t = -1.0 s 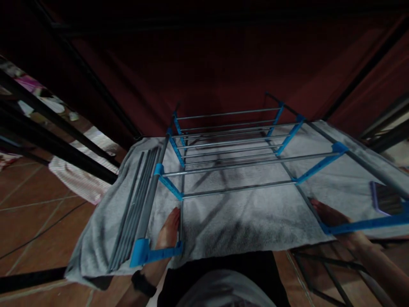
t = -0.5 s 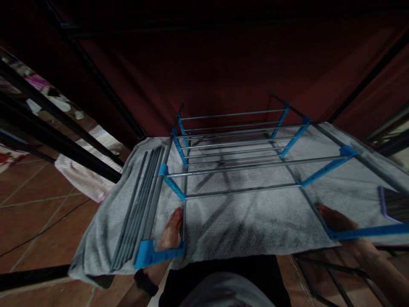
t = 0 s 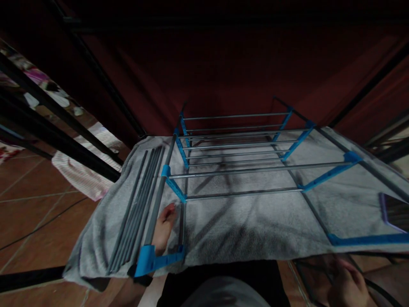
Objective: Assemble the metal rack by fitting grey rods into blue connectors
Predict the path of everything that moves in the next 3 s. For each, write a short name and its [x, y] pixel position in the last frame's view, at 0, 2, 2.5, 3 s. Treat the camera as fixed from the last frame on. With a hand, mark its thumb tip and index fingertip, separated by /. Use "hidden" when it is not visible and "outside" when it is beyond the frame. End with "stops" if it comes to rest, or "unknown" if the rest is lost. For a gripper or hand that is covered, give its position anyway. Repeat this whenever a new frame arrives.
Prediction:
grey metal rod: hidden [251, 225] [257, 215] [250, 198]
right hand: [337, 261]/[336, 265] [285, 220]/[282, 215] [297, 198]/[293, 201] [291, 188]/[290, 190]

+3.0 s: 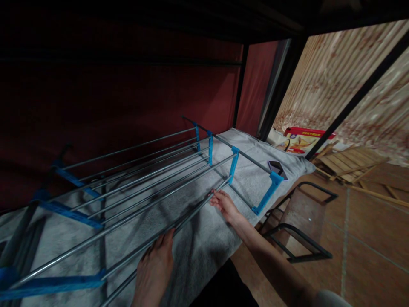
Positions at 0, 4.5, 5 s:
metal rack with blue connectors: [160, 186] hidden [153, 191]
grey metal rod: [182, 224] [173, 221] [174, 220]
right hand: [212, 193]/[215, 194] [95, 292]/[92, 291] [97, 290]/[94, 290]

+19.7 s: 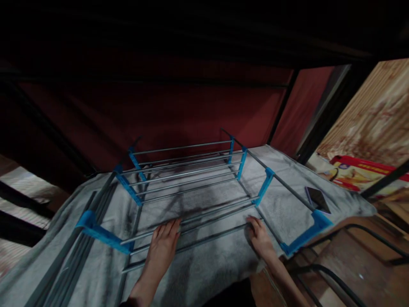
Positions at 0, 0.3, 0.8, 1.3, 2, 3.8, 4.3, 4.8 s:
metal rack with blue connectors: [195, 188] [195, 188] [195, 188] [195, 188] [195, 188] [186, 196] stops
grey metal rod: [197, 243] [194, 243] [194, 242] [192, 242] [201, 243] [207, 246] stops
left hand: [176, 232]/[181, 221] [176, 229]/[180, 220] [179, 249]/[188, 233] [182, 251]/[181, 236] [182, 261]/[185, 247] [134, 255]/[135, 245] [139, 258]/[140, 248] [139, 260]/[140, 248]
right hand: [253, 230]/[247, 220] [250, 233]/[244, 222] [245, 229]/[240, 222] [241, 227]/[238, 221] [228, 225]/[221, 219] [169, 244]/[169, 242] [172, 245]/[172, 244] [171, 248]/[171, 246]

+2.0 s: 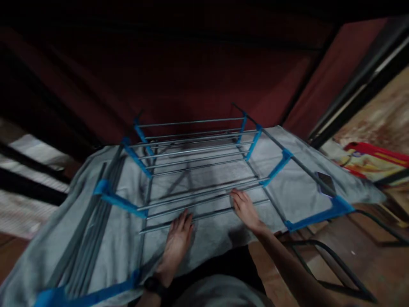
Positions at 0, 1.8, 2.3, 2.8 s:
left hand: [190, 227]/[192, 216] [147, 219]/[147, 211] [151, 222]/[151, 214] [152, 223]/[152, 214]
right hand: [234, 201]/[227, 195] [178, 212]/[177, 210] [181, 213]/[180, 212] [180, 216]/[179, 214]

